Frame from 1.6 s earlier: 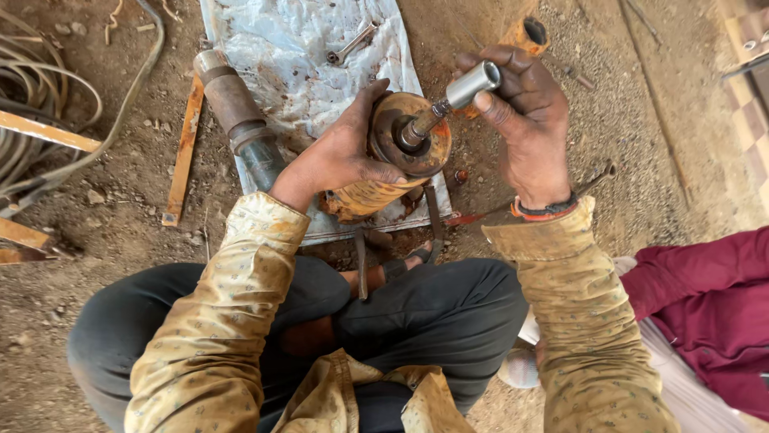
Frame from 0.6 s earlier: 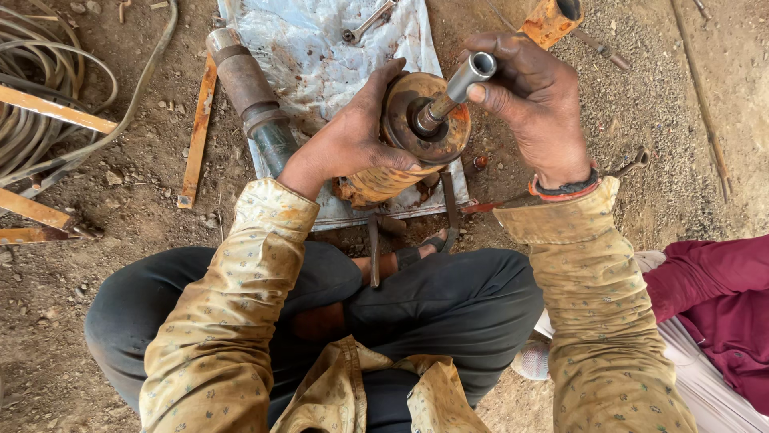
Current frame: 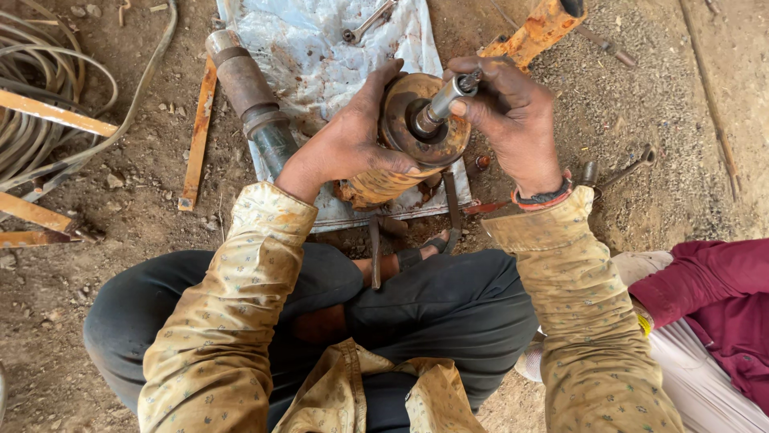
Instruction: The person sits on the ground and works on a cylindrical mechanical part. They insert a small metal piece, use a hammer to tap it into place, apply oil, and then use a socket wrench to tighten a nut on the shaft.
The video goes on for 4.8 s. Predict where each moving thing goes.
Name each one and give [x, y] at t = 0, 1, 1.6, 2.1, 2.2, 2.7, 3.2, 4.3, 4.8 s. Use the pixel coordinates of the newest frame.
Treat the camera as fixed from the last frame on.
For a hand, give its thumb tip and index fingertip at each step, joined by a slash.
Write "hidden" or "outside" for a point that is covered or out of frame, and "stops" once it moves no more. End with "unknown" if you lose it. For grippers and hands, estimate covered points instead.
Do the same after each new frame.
shiny metal sleeve: [454, 94] [452, 98] [461, 86] [459, 86] [460, 92] [468, 92] hidden [522, 80] [490, 79]
left hand: [415, 175]/[397, 60] [415, 174]/[398, 62] [424, 172]/[391, 55] [425, 172]/[386, 49] [424, 177]/[388, 50] [459, 113]/[427, 20] [549, 70]/[530, 20] [558, 18]/[530, 37] [480, 6]/outside
right hand: [457, 107]/[463, 67] [444, 110]/[456, 75] [419, 103]/[430, 106] [419, 81]/[416, 86] [415, 91]/[415, 97] [451, 128]/[457, 66] [468, 136]/[495, 73] [486, 116]/[498, 79] [479, 115]/[499, 78]

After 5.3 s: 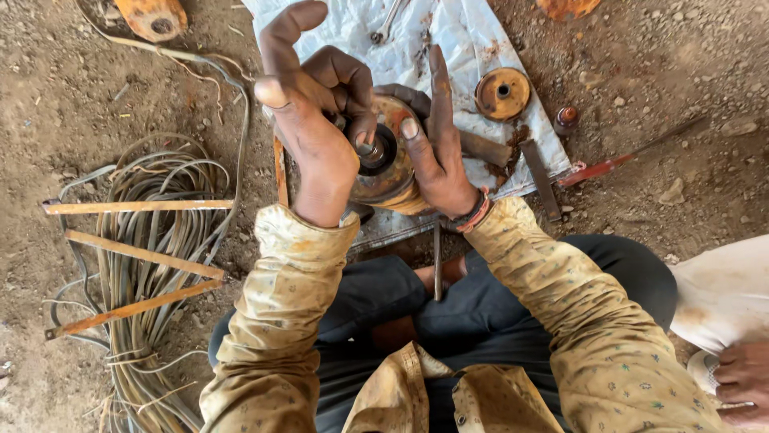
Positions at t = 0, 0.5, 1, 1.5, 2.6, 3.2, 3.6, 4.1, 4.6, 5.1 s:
flat metal file: [541, 180] [541, 180] [541, 180] [541, 180] [541, 180] [534, 164] [530, 153] [538, 167] [453, 182] [367, 177]
left hand: [263, 99]/[333, 22] [249, 122]/[359, 60] [253, 87]/[380, 67] [208, 86]/[338, 10] unknown
right hand: [406, 126]/[439, 57] [402, 130]/[433, 60] [399, 128]/[429, 51] [401, 130]/[430, 56] [452, 216]/[460, 210] [524, 161]/[545, 150] [514, 168]/[537, 167] [533, 166]/[539, 163] [448, 232]/[476, 168] [369, 218]/[392, 165]

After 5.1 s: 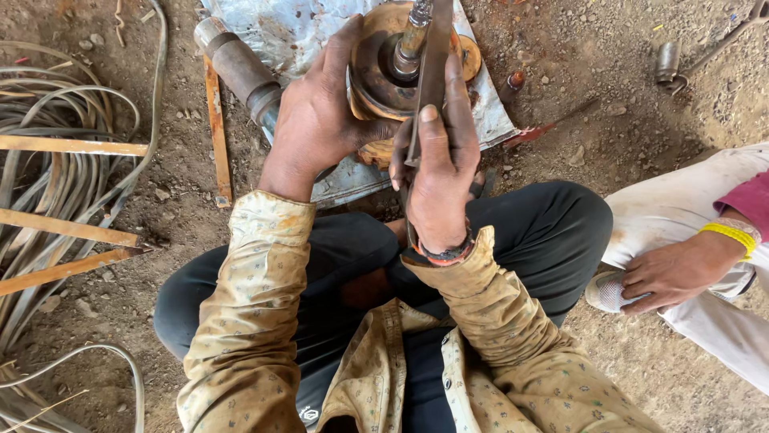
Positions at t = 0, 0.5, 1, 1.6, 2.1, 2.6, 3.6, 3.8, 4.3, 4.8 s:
flat metal file: [433, 75] [440, 72] [436, 77] [436, 73] [453, 68] [444, 80] [451, 89] [455, 84] [441, 80] [436, 86]
right hand: [439, 115]/[460, 64] [439, 111]/[457, 61] [437, 118]/[454, 66] [435, 118]/[454, 67] [443, 120]/[460, 72] [442, 127]/[457, 78] [446, 134]/[460, 87] [447, 135]/[463, 89] [447, 132]/[460, 86] [442, 135]/[455, 86]

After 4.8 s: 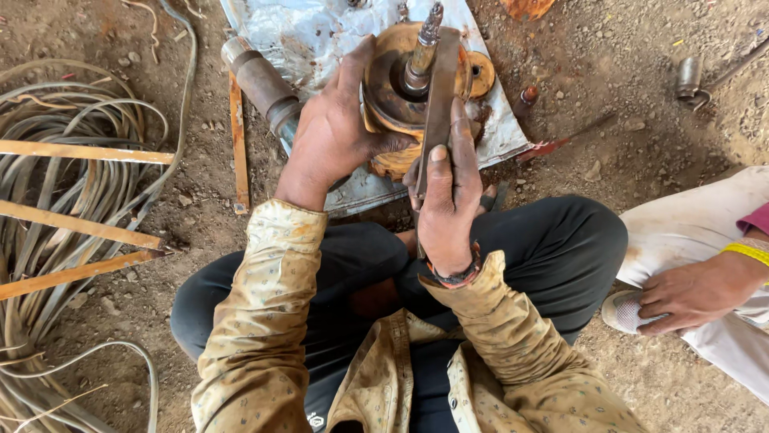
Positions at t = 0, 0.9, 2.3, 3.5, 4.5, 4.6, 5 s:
rusty orange cylindrical housing with shaft: [404, 101] [404, 101] [404, 100] [402, 102] [391, 92] stops
shiny metal sleeve: hidden hidden hidden [306, 110] outside outside [446, 12]
flat metal file: [440, 106] [442, 108] [446, 115] [454, 139] [484, 148] stops
left hand: [410, 143]/[367, 37] [409, 142]/[367, 35] [409, 140]/[370, 35] [223, 46]/outside outside outside outside
right hand: [446, 151]/[460, 104] [446, 152]/[457, 105] [447, 164]/[458, 116] [448, 156]/[467, 127] [406, 136]/[455, 57] [405, 137]/[461, 58] [402, 142]/[487, 54]

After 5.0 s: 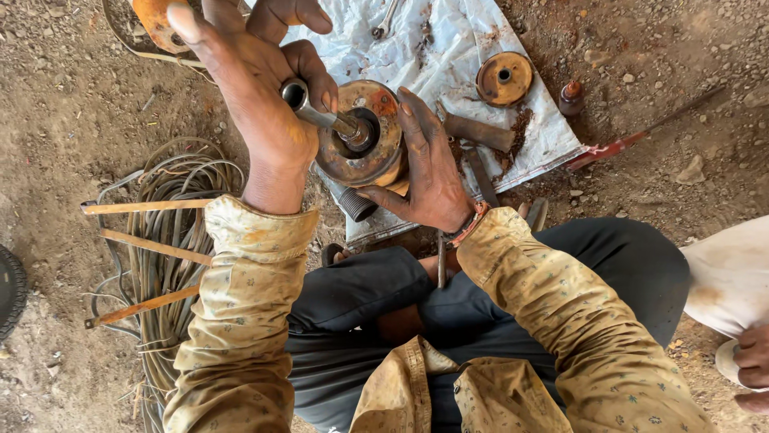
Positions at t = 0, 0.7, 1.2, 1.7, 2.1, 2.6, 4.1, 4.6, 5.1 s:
rusty orange cylindrical housing with shaft: [365, 140] [364, 140] [361, 140] [360, 141] [361, 140] [373, 137] [389, 140] [385, 136] [393, 134]
shiny metal sleeve: [308, 105] [323, 112] [335, 120] [332, 120] [329, 118] [335, 118] [341, 112] stops
left hand: [181, 49]/outside [175, 65]/outside [157, 109]/[223, 16] [345, 142]/[327, 114] [343, 136]/[327, 113] [351, 135]/[332, 117] [360, 136]/[331, 108] [360, 132]/[330, 103] [358, 127]/[328, 98]
right hand: [363, 193]/[403, 108] [363, 191]/[408, 97] [361, 195]/[406, 98] [361, 196]/[410, 101] [362, 198]/[411, 101] [367, 193]/[412, 98] [377, 183]/[418, 103] [371, 186]/[394, 127] [375, 189]/[405, 129]

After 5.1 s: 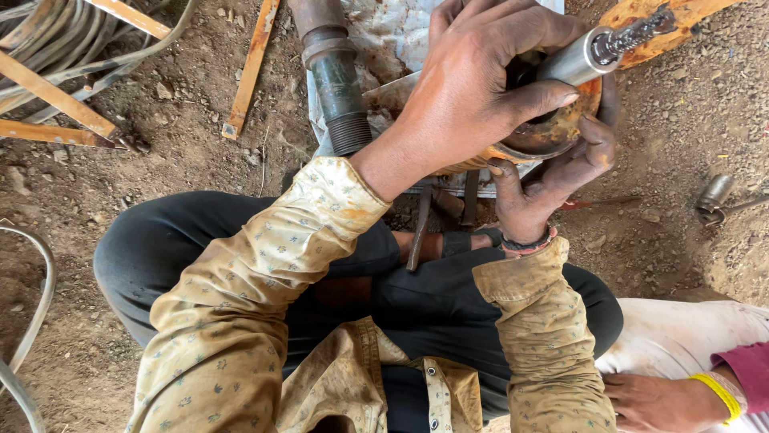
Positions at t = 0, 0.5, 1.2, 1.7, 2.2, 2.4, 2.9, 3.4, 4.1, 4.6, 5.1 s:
rusty orange cylindrical housing with shaft: [529, 111] [532, 116] [497, 124] stops
shiny metal sleeve: [579, 60] [578, 61] [549, 92] [537, 95] [541, 92] [543, 89] [541, 83] stops
left hand: [566, 92]/[579, 31] [561, 96]/[573, 41] [531, 97]/[535, 69] [525, 101]/[528, 71] [526, 104]/[537, 62] [526, 105]/[540, 59] [524, 104]/[535, 60] [527, 106]/[536, 62] [531, 106]/[540, 59] [530, 107]/[540, 62] [527, 109]/[538, 52]
right hand: [492, 166]/[581, 125] [495, 171]/[582, 128] [464, 169]/[568, 133] [463, 171]/[560, 132] [460, 175]/[566, 133] [462, 174]/[561, 131] [459, 171]/[559, 132] [458, 171]/[559, 130] [462, 173]/[568, 129] [460, 174]/[562, 131] [459, 172]/[561, 130]

